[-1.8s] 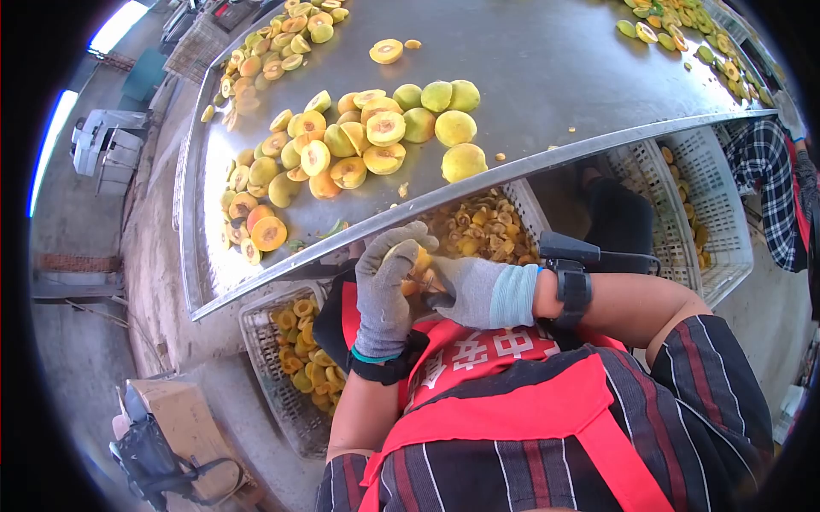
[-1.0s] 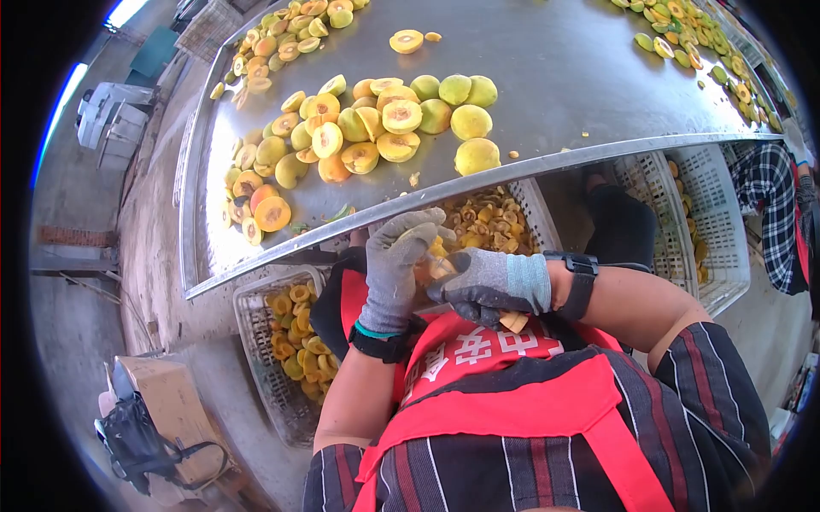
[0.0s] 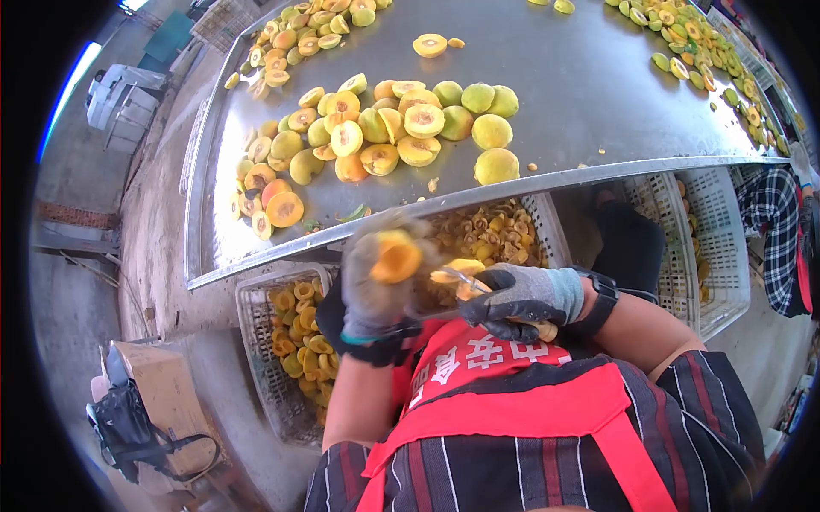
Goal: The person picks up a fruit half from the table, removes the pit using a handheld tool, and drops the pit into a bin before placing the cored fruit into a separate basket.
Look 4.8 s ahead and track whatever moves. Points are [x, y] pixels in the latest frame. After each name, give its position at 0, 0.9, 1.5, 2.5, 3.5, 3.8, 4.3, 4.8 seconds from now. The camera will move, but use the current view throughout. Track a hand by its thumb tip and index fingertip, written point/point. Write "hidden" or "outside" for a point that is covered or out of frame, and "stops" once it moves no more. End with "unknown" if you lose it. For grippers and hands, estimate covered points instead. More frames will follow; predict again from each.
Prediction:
wooden-handled pitting tool: [502, 303] [536, 226] [472, 250] [461, 278] [516, 291] [512, 286] [533, 278] [529, 274]
yellow peach half: [379, 159] [407, 180] [428, 234] [446, 261] [300, 319] hidden hidden hidden
orange peach half: [350, 168] [350, 168] [350, 168] [350, 168] [350, 168] [350, 168] [364, 180] [469, 144]
left hand: [365, 242]/[400, 215] [421, 204]/[415, 168] [426, 253]/[435, 201] [432, 238]/[451, 229] [312, 309]/[304, 290] [345, 171]/[306, 157] [352, 172]/[341, 165] [457, 172]/[435, 127]
right hand: [471, 304]/[471, 323] [518, 198]/[507, 211] [460, 273]/[460, 241] [458, 296]/[454, 262] [493, 269]/[503, 304] [488, 257]/[495, 294] [505, 252]/[509, 285] [501, 246]/[501, 270]

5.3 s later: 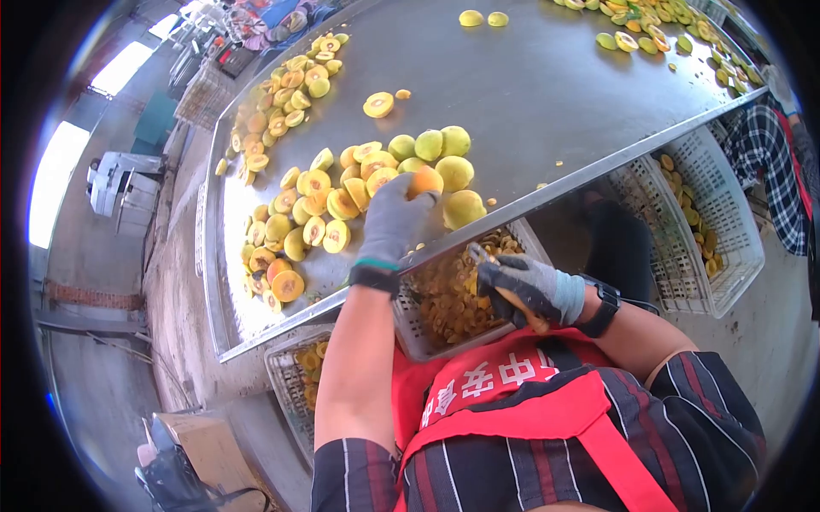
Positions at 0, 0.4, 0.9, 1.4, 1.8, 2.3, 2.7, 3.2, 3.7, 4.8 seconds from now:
wooden-handled pitting tool: [510, 292] [476, 289] [446, 298] [445, 314] [447, 317] [477, 332] [497, 312] [510, 297] [467, 295] [453, 336]
orange peach half: [425, 183] [424, 267] [408, 303] [416, 307] [427, 304] [424, 305] [328, 350] hidden hidden hidden
yellow-green peach half: [391, 215] [391, 215] [391, 215] [391, 215] [391, 215] [391, 215] [391, 215] [401, 212] [425, 284] [438, 301]
left hand: [428, 196]/[421, 176] [420, 283]/[413, 237] [431, 328]/[415, 269] [401, 295]/[424, 271] [421, 283]/[438, 277] [408, 285]/[441, 270] [319, 353]/[332, 325] [400, 231]/[390, 202] [436, 297]/[432, 259] [435, 318]/[437, 303]
right hand: [481, 269]/[486, 299] [457, 265]/[441, 277] [453, 319]/[454, 291] [444, 331]/[445, 307] [449, 335]/[450, 314] [448, 333]/[452, 349] [473, 306]/[483, 329] [488, 294]/[490, 310] [445, 279]/[434, 285] [449, 353]/[453, 343]

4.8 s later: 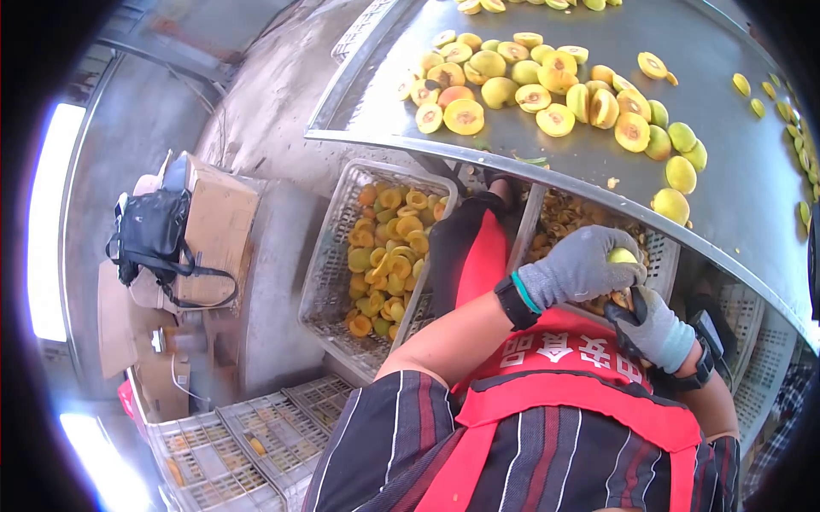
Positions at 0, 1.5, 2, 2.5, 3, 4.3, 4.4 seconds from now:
wooden-handled pitting tool: [623, 301] [677, 267] [662, 253] [626, 271] [644, 308] [691, 337] [689, 336]
yellow-green peach half: [623, 260] [666, 218] [640, 230] [641, 247] [647, 254] hidden hidden
left hand: [631, 275]/[632, 263] [632, 224]/[663, 206] [618, 185]/[643, 193] [639, 218]/[648, 222] [653, 236]/[657, 243] [694, 230]/[693, 212] [682, 219]/[681, 194]
right hand: [610, 312]/[613, 306] [686, 228]/[661, 239] [650, 264]/[662, 239] [617, 288]/[624, 261] [625, 296]/[613, 308] [681, 331]/[670, 335] [681, 328]/[669, 334]

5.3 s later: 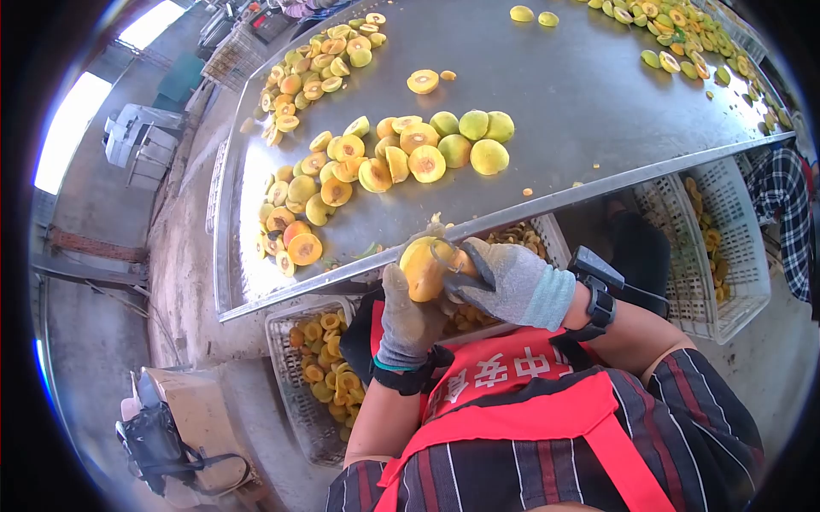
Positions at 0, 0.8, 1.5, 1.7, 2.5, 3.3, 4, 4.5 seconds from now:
wooden-handled pitting tool: [461, 262] [457, 289] [448, 296] [450, 299] [462, 315] [502, 309] [498, 314] [420, 277]
large yellow peach half: [425, 266] [427, 282] [416, 292] [419, 295] [443, 285] [346, 304] hidden hidden
orange peach half: [304, 250] [304, 250] [304, 250] [304, 250] [304, 250] [304, 250] [316, 243] [378, 281]
left hand: [422, 265]/[433, 238] [439, 281]/[434, 254] [420, 315]/[420, 250] [428, 326]/[421, 255] [438, 282]/[458, 259] [315, 299]/[346, 267] [324, 250]/[306, 238] [353, 281]/[374, 246]
right hand: [452, 285]/[461, 260] [433, 309]/[429, 283] [442, 328]/[438, 266] [445, 331]/[443, 274] [458, 341]/[453, 321] [482, 309]/[489, 324] [478, 312]/[484, 319] [416, 300]/[417, 272]

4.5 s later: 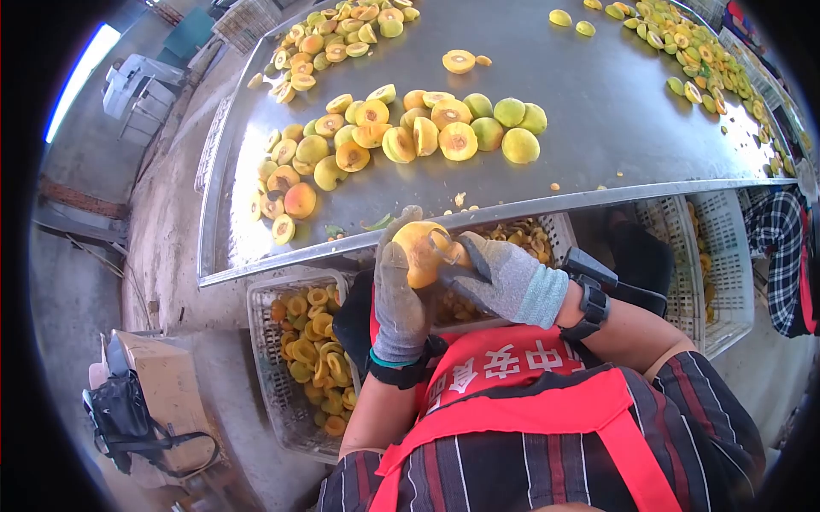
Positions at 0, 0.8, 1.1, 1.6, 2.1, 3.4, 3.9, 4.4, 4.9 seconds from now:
wooden-handled pitting tool: [455, 255] [460, 286] [460, 291] [500, 303] [507, 287] [516, 264] [486, 240] [466, 259] [466, 286]
orange peach half: [420, 251] [437, 264] [445, 263] [454, 250] [424, 252] hidden hidden hidden hidden
small yellow-green peach half: [283, 229] [283, 229] [283, 229] [283, 229] [283, 229] [342, 209] [452, 253] [444, 256] [444, 259]
left hand: [389, 248]/[412, 214] [430, 252]/[444, 235] [444, 254]/[448, 234] [420, 239]/[445, 211] [391, 248]/[408, 218] [341, 219]/[340, 190] [431, 233]/[453, 226] [423, 240]/[446, 226] [441, 249]/[459, 240]
right hand: [449, 279]/[451, 249] [445, 308]/[452, 314] [445, 313]/[444, 294] [471, 295]/[479, 318] [479, 285]/[483, 300] [497, 251]/[497, 258] [469, 261]/[465, 242] [459, 283]/[456, 253] [456, 313]/[454, 296]

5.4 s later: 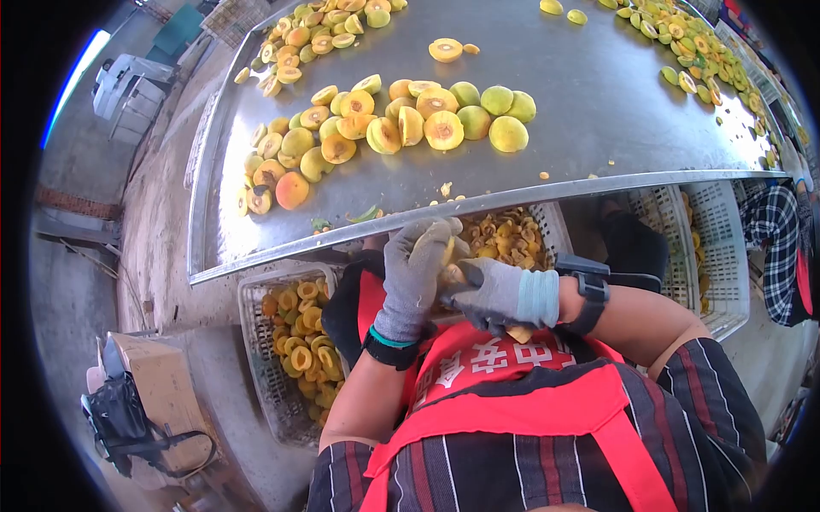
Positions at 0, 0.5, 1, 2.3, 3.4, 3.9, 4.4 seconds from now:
wooden-handled pitting tool: [474, 292] [495, 300] [539, 272] [401, 267] [395, 293] [424, 285] [464, 305]
small yellow-green peach half: [443, 250] [440, 240] [296, 363] hidden hidden hidden hidden
red-blushed peach half: [292, 191] [292, 191] [292, 191] [363, 274] [359, 278] [396, 254] [425, 246]
left hand: [438, 227]/[455, 228] [409, 217]/[453, 209] [300, 350]/[283, 335] [342, 285]/[353, 242] [341, 282]/[341, 250] [394, 247]/[408, 232] [381, 229]/[426, 204]
right hand: [444, 298]/[443, 292] [467, 292]/[475, 316] [525, 276]/[526, 277] [401, 288]/[398, 260] [396, 317]/[387, 288] [415, 308]/[413, 282] [430, 295]/[445, 317]

